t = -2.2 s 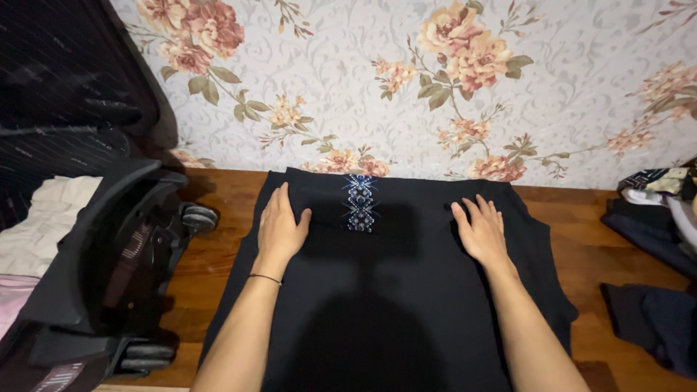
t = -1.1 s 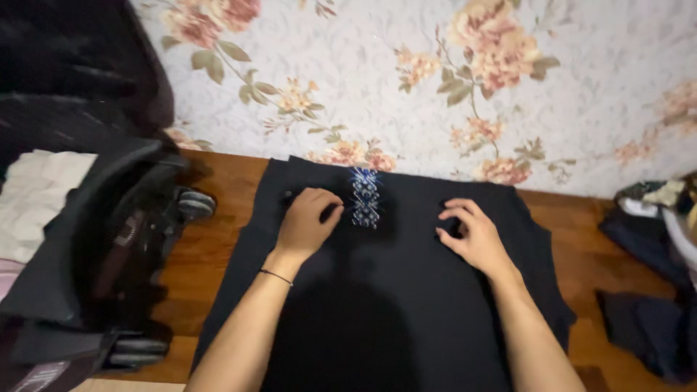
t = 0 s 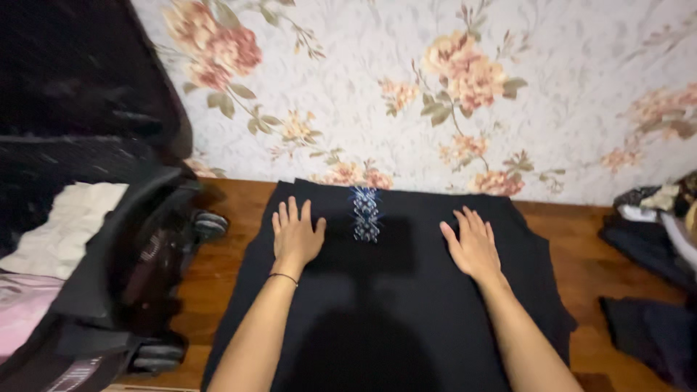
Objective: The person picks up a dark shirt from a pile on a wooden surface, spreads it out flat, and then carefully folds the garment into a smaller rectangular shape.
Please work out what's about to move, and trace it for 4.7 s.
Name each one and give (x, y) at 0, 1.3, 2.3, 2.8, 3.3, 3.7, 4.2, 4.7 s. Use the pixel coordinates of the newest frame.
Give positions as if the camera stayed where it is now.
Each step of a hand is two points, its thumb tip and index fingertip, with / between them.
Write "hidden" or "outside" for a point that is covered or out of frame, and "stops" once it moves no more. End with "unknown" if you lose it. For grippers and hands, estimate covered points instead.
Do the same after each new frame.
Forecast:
left hand: (323, 221)/(305, 199) (341, 212)/(330, 182) (346, 216)/(343, 198) (348, 221)/(346, 205) (347, 217)/(346, 203) (362, 226)/(361, 212) (361, 227)/(358, 211) (355, 230)/(350, 208)
right hand: (444, 227)/(458, 210) (440, 223)/(444, 208) (441, 224)/(440, 216) (440, 226)/(442, 216) (437, 222)/(445, 207) (418, 231)/(430, 206) (419, 236)/(429, 215) (419, 236)/(427, 217)

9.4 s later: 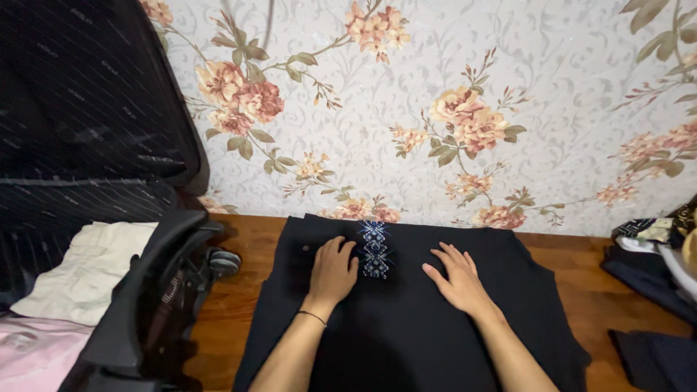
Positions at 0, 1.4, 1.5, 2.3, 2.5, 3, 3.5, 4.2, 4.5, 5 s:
black shirt with blue and white embroidery: (407, 322) (407, 322) (407, 322) (400, 329) (406, 325) (408, 315) (413, 305) (409, 298) (413, 296) (405, 297)
left hand: (356, 258)/(352, 242) outside outside outside outside (338, 381)/(346, 368) (279, 353)/(288, 318) (274, 288)/(267, 285) (296, 283)/(288, 268) (423, 333)/(424, 296)
right hand: (427, 269)/(434, 251) outside outside outside outside outside outside/(668, 361) (620, 299)/(631, 277) (640, 295)/(639, 281) (517, 298)/(496, 278)

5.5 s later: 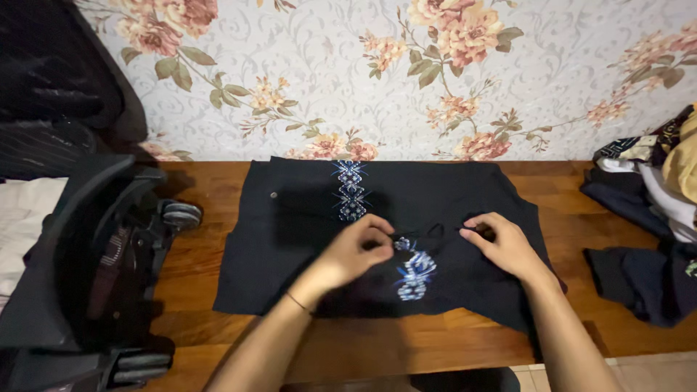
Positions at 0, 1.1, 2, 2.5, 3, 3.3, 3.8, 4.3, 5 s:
left hand: (388, 254)/(389, 238) (313, 267)/(312, 240) (371, 237)/(354, 201) (374, 240)/(355, 201) (374, 240)/(355, 202) (374, 241)/(356, 203) (373, 239)/(354, 202) (373, 240)/(355, 201) (392, 262)/(394, 231)
right hand: (464, 235)/(469, 227) (467, 226)/(473, 225) (387, 221)/(400, 190) (387, 220)/(400, 191) (388, 220)/(400, 192) (388, 223)/(401, 193) (387, 222)/(399, 193) (387, 221)/(398, 192) (390, 213)/(396, 186)

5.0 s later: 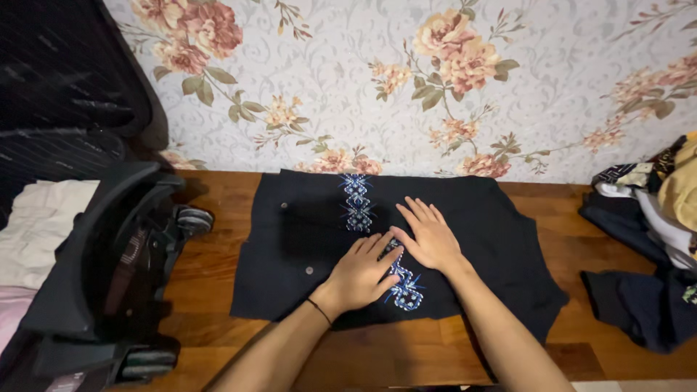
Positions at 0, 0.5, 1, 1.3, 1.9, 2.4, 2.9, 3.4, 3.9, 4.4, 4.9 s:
left hand: (396, 280)/(398, 249) (373, 267)/(395, 248) (372, 255)/(370, 236) (373, 257)/(370, 245) (412, 293)/(402, 268) (415, 285)/(413, 280) (408, 304)/(407, 300) (419, 319)/(407, 311) (409, 289)/(403, 248) (348, 243)/(332, 240) (325, 258)/(314, 247)
right hand: (395, 231)/(401, 205) (400, 234)/(408, 207) (477, 246)/(489, 246) (482, 272)/(496, 258) (492, 279)/(504, 281) (460, 299)/(467, 292) (501, 279)/(513, 272) (537, 284)/(547, 276) (434, 271)/(445, 235) (370, 238)/(373, 217) (372, 253)/(380, 214)

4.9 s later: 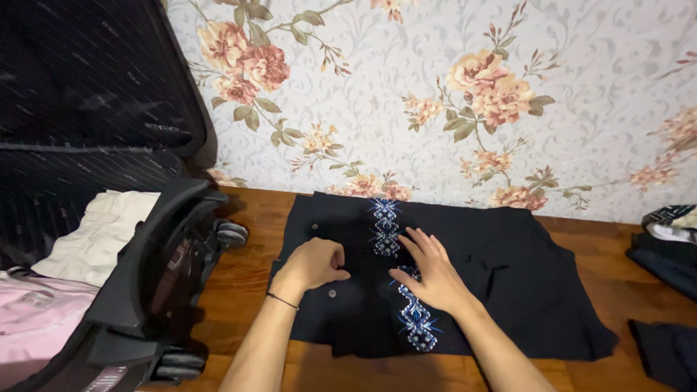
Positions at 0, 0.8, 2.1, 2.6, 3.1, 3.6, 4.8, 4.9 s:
black shirt with blue and white embroidery: (427, 275) (430, 273) (448, 275) (453, 276) (459, 276) (455, 275) (374, 275) (377, 272)
left hand: (347, 277)/(337, 265) (347, 277)/(338, 258) (333, 244)/(323, 213) (323, 248)/(313, 225) (337, 243)/(317, 245) (369, 254)/(349, 221) (519, 384)/(519, 351) (542, 384)/(548, 344)
right hand: (394, 275)/(403, 237) (394, 272)/(405, 237) (421, 260)/(446, 226) (404, 285)/(410, 245) (377, 288)/(383, 246) (394, 277)/(410, 237) (502, 229)/(515, 223) (501, 230)/(516, 226)

